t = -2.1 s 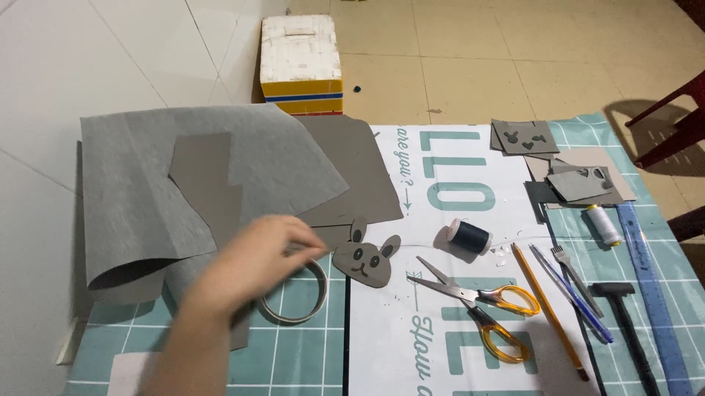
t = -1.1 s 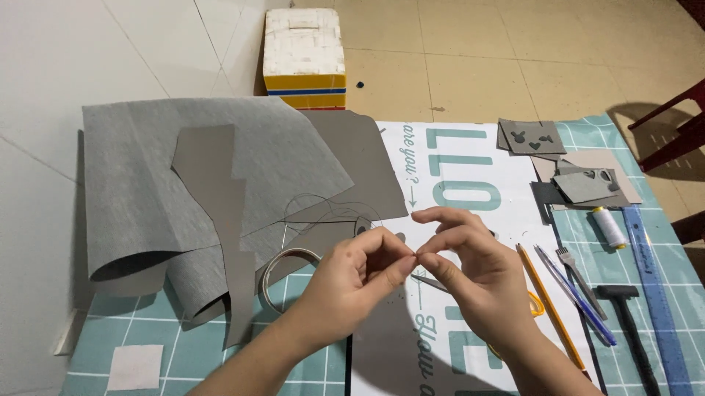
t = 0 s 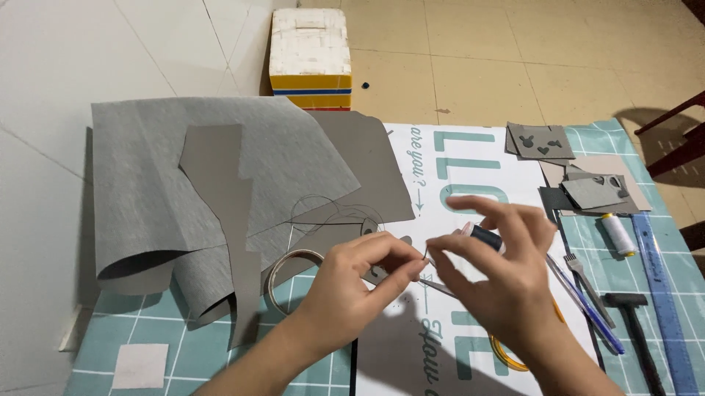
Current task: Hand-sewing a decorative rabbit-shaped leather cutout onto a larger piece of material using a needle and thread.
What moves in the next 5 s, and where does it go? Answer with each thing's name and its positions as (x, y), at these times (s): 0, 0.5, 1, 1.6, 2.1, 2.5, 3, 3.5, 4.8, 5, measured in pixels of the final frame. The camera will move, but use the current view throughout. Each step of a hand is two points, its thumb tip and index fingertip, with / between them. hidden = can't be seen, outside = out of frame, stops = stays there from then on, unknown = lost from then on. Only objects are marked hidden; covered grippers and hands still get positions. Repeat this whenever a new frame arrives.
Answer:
left hand: (419, 263)/(421, 271) (416, 267)/(425, 258) (424, 265)/(426, 270) (418, 262)/(420, 261) (417, 262)/(420, 263) (419, 261)/(421, 262) (423, 273)/(423, 271) (419, 266)/(414, 264) (402, 260)/(417, 261) (384, 272)/(420, 272)
right hand: (438, 240)/(433, 250) (433, 265)/(435, 271) (433, 268)/(431, 269) (426, 263)/(432, 270) (426, 264)/(427, 271) (435, 268)/(440, 266) (432, 257)/(437, 263) (437, 269)/(438, 260) (430, 265)/(436, 268) (425, 274)/(427, 278)

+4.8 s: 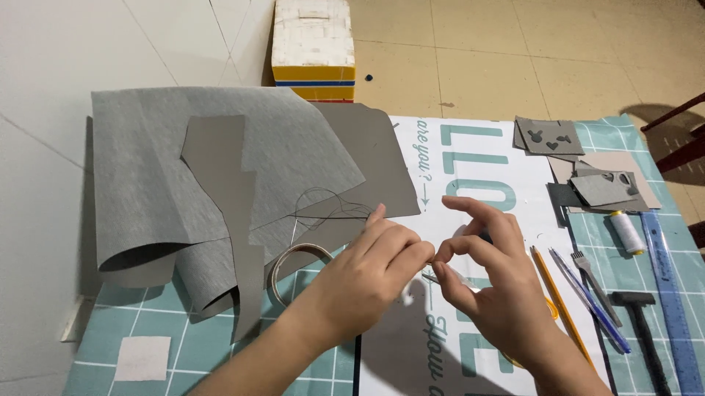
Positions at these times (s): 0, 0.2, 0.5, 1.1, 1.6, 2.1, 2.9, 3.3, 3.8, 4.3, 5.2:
orange-handled scissors: (476, 290) (476, 290) (476, 290) (476, 290) (476, 290) (476, 290) (476, 290) (476, 290) (476, 290) (476, 290) (490, 300)
left hand: (408, 257)/(424, 258) (389, 269)/(426, 269) (410, 266)/(422, 276) (424, 263)/(422, 269) (404, 264)/(419, 264) (416, 269)/(423, 281) (427, 265)/(430, 278) (423, 267)/(428, 270) (427, 264)/(431, 260) (431, 274)/(437, 274) (421, 259)/(423, 254)
right hand: (436, 262)/(443, 265) (431, 271)/(433, 275) (433, 271)/(430, 279) (436, 263)/(440, 266) (434, 263)/(439, 266) (435, 270)/(431, 283) (436, 275)/(440, 269) (446, 264)/(452, 266) (440, 267)/(446, 270) (433, 277)/(434, 267) (517, 337)/(523, 309)

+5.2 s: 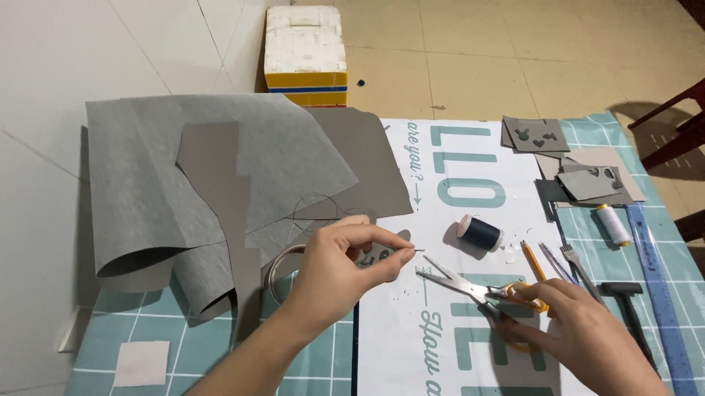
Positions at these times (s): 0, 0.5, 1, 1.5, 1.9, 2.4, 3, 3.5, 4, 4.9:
orange-handled scissors: (480, 294) (503, 325) (518, 345) (522, 319) (451, 305) (482, 302) (504, 304) (497, 302) stops
needle with black thread: (415, 250) (417, 247) (425, 254) (423, 247) (432, 263) (429, 257) (406, 234) (399, 231) (397, 232) (406, 232)
left hand: (409, 252)/(411, 248) (411, 250)/(413, 249) (418, 256)/(420, 257) (415, 251)/(416, 251) (427, 267)/(425, 268) (422, 260)/(422, 261) (401, 238)/(403, 241) (394, 235)/(394, 240) (391, 234)/(391, 239) (401, 235)/(402, 238)
right hand: (508, 328)/(512, 301) (529, 362)/(532, 338) (553, 387)/(540, 353) (503, 356)/(487, 311) (452, 358)/(429, 322) (468, 321)/(453, 308) (519, 344)/(519, 301) (505, 257)/(503, 252) (553, 240)/(545, 231) (531, 242)/(530, 244)

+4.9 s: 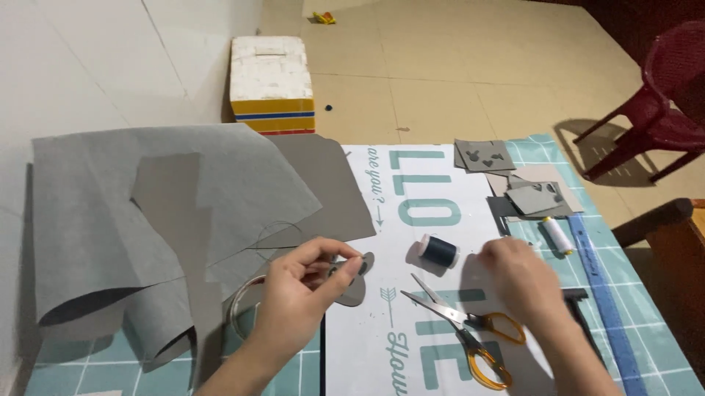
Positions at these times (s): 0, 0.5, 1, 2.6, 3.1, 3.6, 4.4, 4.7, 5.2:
needle with black thread: (362, 257) (362, 258) (410, 295) (473, 230) (503, 225) (551, 216) (382, 252) (363, 255) (360, 268)
gray rabbit-shaped leather cutout: (344, 284) (344, 284) (344, 284) (344, 284) (344, 281) (344, 289) (339, 268) (330, 268) (330, 268)
left hand: (357, 261)/(359, 264) (349, 256)/(359, 258) (399, 297)/(403, 294) (245, 288)/(254, 277) (337, 286)/(315, 254) (339, 287)/(332, 263) (329, 263)/(348, 239) (356, 254)/(365, 250) (235, 194)/(238, 191)
right hand: (486, 257)/(486, 259) (518, 220)/(522, 220) (393, 320)/(390, 226) (636, 194)/(625, 175) unknown

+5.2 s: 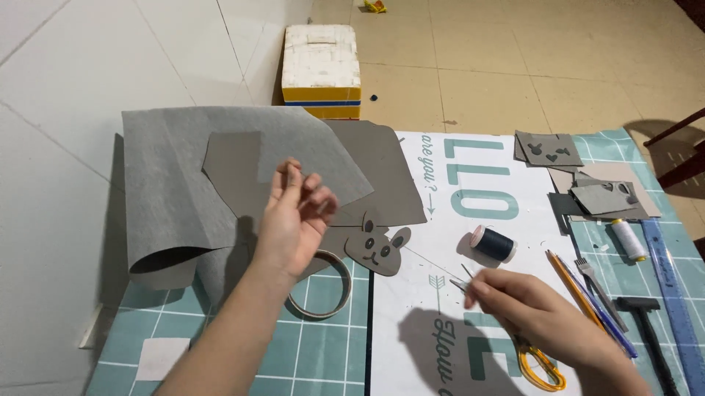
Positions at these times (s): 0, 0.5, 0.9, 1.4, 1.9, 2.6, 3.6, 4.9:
orange-handled scissors: (512, 324) (512, 324) (520, 321) (531, 324) (543, 322) (537, 317) (554, 308) (585, 302)
needle with black thread: (413, 252) (395, 242) (349, 244) (329, 244) (305, 244) (408, 305) (436, 307) (460, 282)
left hand: (296, 170)/(299, 168) (246, 151)/(249, 152) (191, 138)/(189, 143) unknown
right hand: (475, 282)/(467, 314) (523, 307)/(523, 317) (510, 314)/(503, 309) (545, 354)/(520, 310) (547, 358)/(526, 298) (559, 352)/(564, 328) (547, 369)/(568, 343) (542, 311)/(604, 351)

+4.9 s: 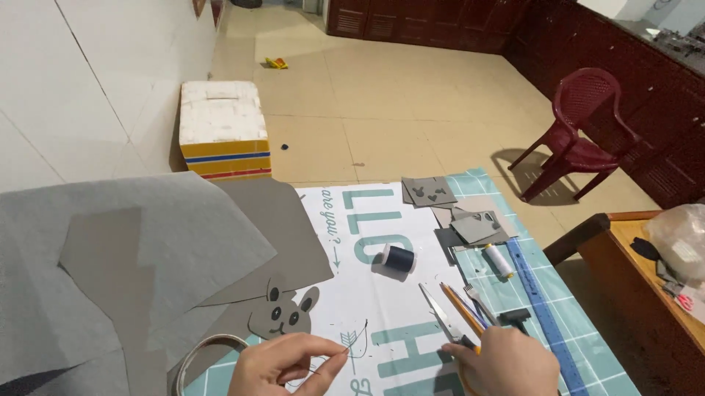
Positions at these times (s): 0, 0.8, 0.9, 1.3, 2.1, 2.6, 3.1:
black thread spool: (399, 259) (432, 209) (432, 210) (389, 245) (431, 214) (425, 210) (425, 213)
needle with black thread: (352, 345) (334, 331) (333, 330) (336, 345) (333, 334) (331, 337) (335, 342)
left hand: (340, 357)/(343, 356) (325, 344)/(326, 346) (323, 342)/(325, 344) (326, 349)/(327, 354) (321, 345)/(324, 351) (321, 344)/(325, 349) (327, 351)/(333, 351)
right hand: (438, 348)/(490, 375) (421, 219)/(435, 208) (413, 222)/(434, 204) (412, 273)/(414, 248) (427, 213)/(436, 192) (419, 228)/(444, 194) (345, 322)/(343, 329)

